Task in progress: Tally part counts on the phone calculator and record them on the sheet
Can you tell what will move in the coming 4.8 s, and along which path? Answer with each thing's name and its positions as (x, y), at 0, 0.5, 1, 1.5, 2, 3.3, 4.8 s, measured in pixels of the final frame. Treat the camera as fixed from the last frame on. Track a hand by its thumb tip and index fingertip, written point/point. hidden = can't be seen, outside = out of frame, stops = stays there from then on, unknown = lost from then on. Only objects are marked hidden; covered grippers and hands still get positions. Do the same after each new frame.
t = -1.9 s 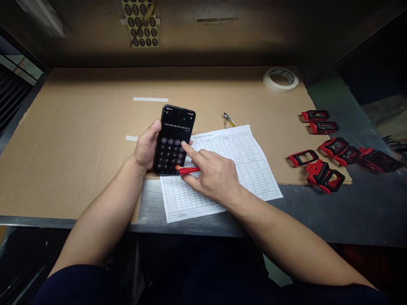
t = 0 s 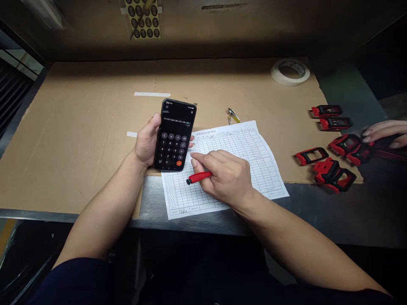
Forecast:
black smartphone: (175, 135) (175, 135) (175, 135) (174, 137) (175, 137) (175, 137) (158, 130)
red and black pen: (209, 174) (206, 172) (205, 173) (205, 172) (205, 170) (204, 169) (200, 173)
left hand: (156, 108)/(187, 125) (154, 108)/(187, 124) (155, 108)/(188, 125) (154, 110)/(187, 125) (157, 110)/(187, 126) (160, 112)/(188, 127) (136, 109)/(170, 117)
right hand: (197, 159)/(193, 158) (194, 161)/(191, 156) (192, 164)/(193, 161) (193, 164)/(192, 160) (195, 164)/(190, 143) (190, 162)/(186, 145) (186, 182)/(194, 159)

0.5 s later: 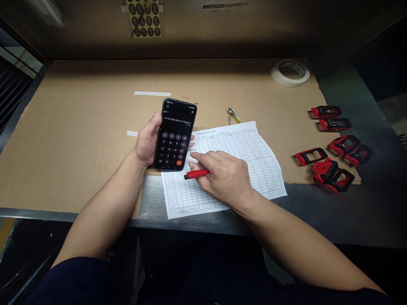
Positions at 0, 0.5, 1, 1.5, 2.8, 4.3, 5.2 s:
black smartphone: (176, 135) (175, 134) (174, 136) (175, 136) (175, 136) (158, 130) (128, 164)
red and black pen: (206, 172) (205, 173) (205, 172) (205, 170) (203, 169) (200, 173) (175, 166)
left hand: (154, 107)/(187, 123) (155, 107)/(188, 125) (154, 109)/(187, 125) (157, 109)/(187, 125) (160, 111)/(188, 127) (136, 108)/(170, 116) (96, 152)/(138, 146)
right hand: (194, 160)/(191, 155) (192, 164)/(192, 161) (193, 164)/(191, 160) (195, 163)/(190, 142) (190, 161)/(186, 145) (186, 182)/(194, 158) (164, 193)/(158, 154)

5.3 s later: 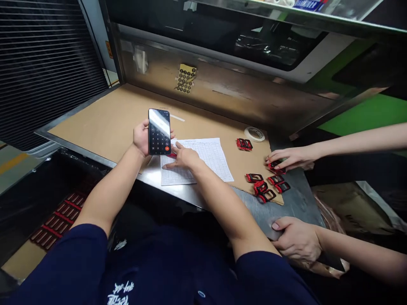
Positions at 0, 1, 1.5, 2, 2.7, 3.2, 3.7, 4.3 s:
black smartphone: (160, 132) (183, 139) hidden hidden (182, 134) stops
red and black pen: (176, 157) (202, 162) (198, 165) (194, 167) stops
left hand: (152, 121)/(170, 125) (187, 128)/(189, 135) unknown
right hand: (164, 168)/(169, 146) (193, 158)/(201, 166) unknown

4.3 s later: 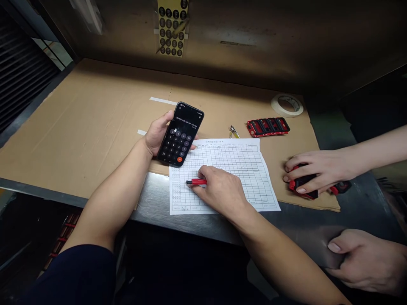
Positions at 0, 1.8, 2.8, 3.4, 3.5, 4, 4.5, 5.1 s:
red and black pen: (205, 182) (199, 176) (204, 185) (202, 188) (202, 188) (203, 186) stops
left hand: (173, 109)/(196, 127) (185, 115)/(189, 134) (176, 108)/(194, 125) (175, 108)/(194, 127) stops
right hand: (197, 181)/(201, 180) (182, 176)/(189, 162) (193, 184)/(193, 163) (193, 188)/(188, 166) (193, 187)/(189, 166) (193, 185)/(192, 163) (190, 184)/(193, 164) (190, 186)/(194, 165)

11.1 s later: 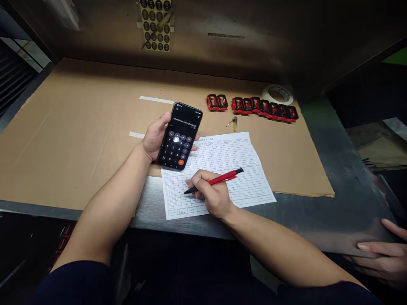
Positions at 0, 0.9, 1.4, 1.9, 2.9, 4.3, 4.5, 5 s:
red and black pen: (214, 181) (224, 177) (214, 160) (210, 163) (207, 164) (202, 165) (208, 174) (219, 177)
right hand: (191, 178)/(190, 189) (195, 167)/(194, 175) (186, 190)/(225, 136) (187, 185)/(217, 140) (203, 166)/(193, 166) (208, 166)/(199, 154) (197, 168)/(207, 161) (206, 160)/(210, 162)

